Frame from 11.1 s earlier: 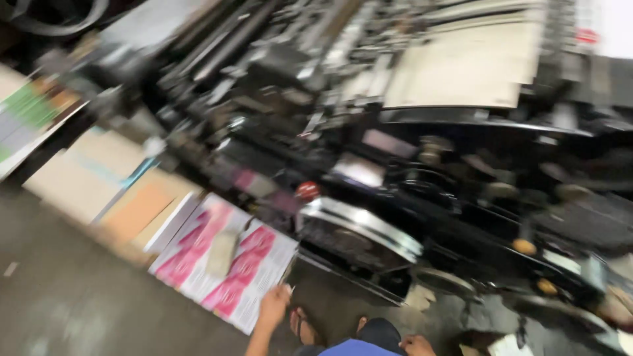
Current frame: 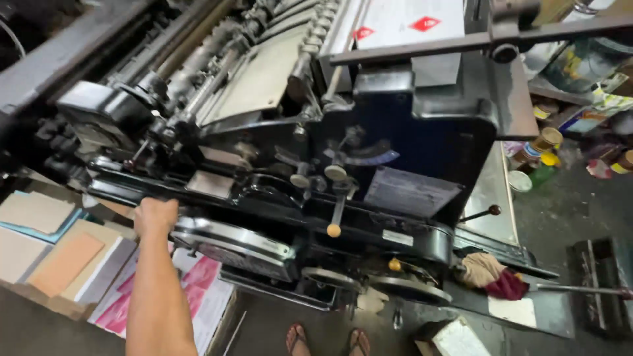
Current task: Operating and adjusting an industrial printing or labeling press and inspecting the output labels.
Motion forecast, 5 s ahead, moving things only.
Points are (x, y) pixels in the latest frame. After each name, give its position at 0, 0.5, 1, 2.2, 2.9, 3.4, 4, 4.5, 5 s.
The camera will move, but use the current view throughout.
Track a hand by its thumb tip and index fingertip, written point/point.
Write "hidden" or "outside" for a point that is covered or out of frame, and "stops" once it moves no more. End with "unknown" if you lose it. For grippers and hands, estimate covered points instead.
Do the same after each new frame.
short control lever with large red ball knob: (158, 209) (168, 220) (172, 223) (168, 230) stops
left hand: (173, 203)/(159, 210) (180, 208)/(170, 215) (186, 210)/(181, 215) (178, 228)/(174, 225) (181, 225)/(175, 224) stops

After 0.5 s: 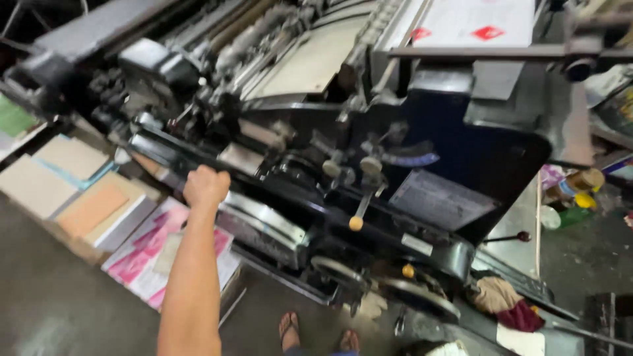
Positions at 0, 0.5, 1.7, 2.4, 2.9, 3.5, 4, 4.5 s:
left hand: (220, 170)/(209, 175) (225, 172)/(219, 177) (215, 188)/(211, 186) (218, 186)/(212, 184) stops

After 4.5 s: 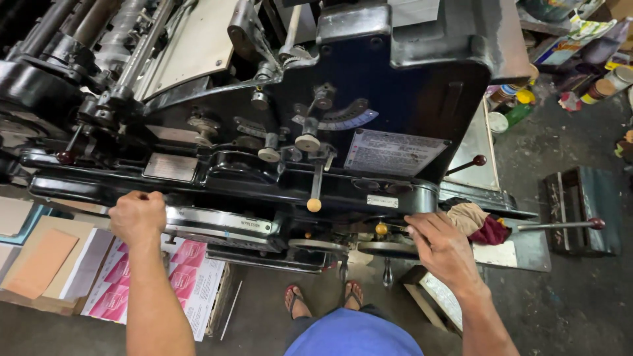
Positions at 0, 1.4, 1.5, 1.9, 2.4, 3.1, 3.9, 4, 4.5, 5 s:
short control lever with large red ball knob: (141, 203) (144, 201) (144, 202) (142, 199) (145, 197) (145, 198) (137, 199) (133, 204) (133, 207) (127, 204)
left hand: (152, 194)/(148, 195) (153, 193)/(149, 195) (152, 193)/(149, 194) (152, 190)/(150, 192) (153, 190)/(151, 192) (154, 190)/(152, 193) (149, 190)/(143, 192) (149, 194)/(140, 195) (148, 193)/(148, 208) (140, 189)/(133, 200)
right hand: (411, 229)/(408, 219) (367, 251)/(369, 231) (371, 249)/(374, 229) (394, 282)/(410, 286) (378, 274)/(382, 281) (381, 273)/(383, 281) (374, 287)/(382, 282) (387, 302)/(390, 297) (467, 250)/(469, 246) (451, 225)/(455, 217)

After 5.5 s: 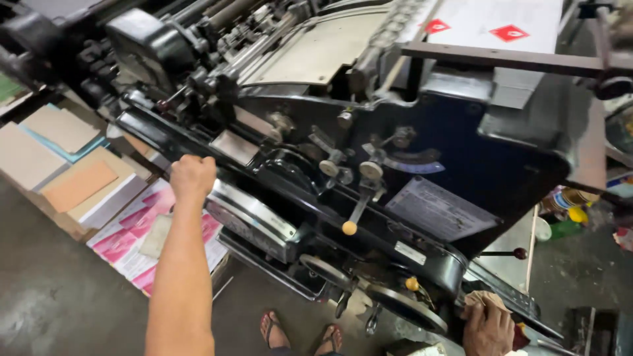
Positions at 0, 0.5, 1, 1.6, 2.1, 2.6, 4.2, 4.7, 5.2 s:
short control lever with large red ball knob: (196, 167) (195, 169) (195, 169) (198, 167) (193, 162) (208, 186) (217, 184) (293, 243) (303, 242)
left hand: (204, 157)/(201, 165) (204, 158)/(202, 166) (203, 158)/(202, 166) (206, 157)/(201, 165) (203, 154)/(201, 161) (213, 166)/(209, 174) (225, 168)/(226, 177) (307, 223)/(301, 227) (319, 240)/(308, 235)

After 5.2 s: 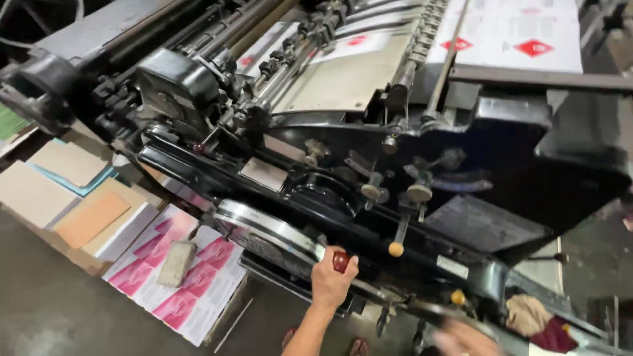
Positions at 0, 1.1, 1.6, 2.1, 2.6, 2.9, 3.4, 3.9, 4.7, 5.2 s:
short control lever with large red ball knob: (340, 262) (327, 257) (319, 256) (318, 258) (309, 252) (311, 256) (306, 257) (320, 268) (343, 266) (343, 266)
left hand: (357, 259)/(344, 254) (336, 258)/(331, 248) (319, 253)/(310, 239) (317, 251)/(296, 244) (304, 245)/(286, 249) (302, 249)/(288, 251) (294, 248)/(280, 259) (301, 285)/(290, 271) (515, 350)/(515, 337) (498, 343)/(505, 330)

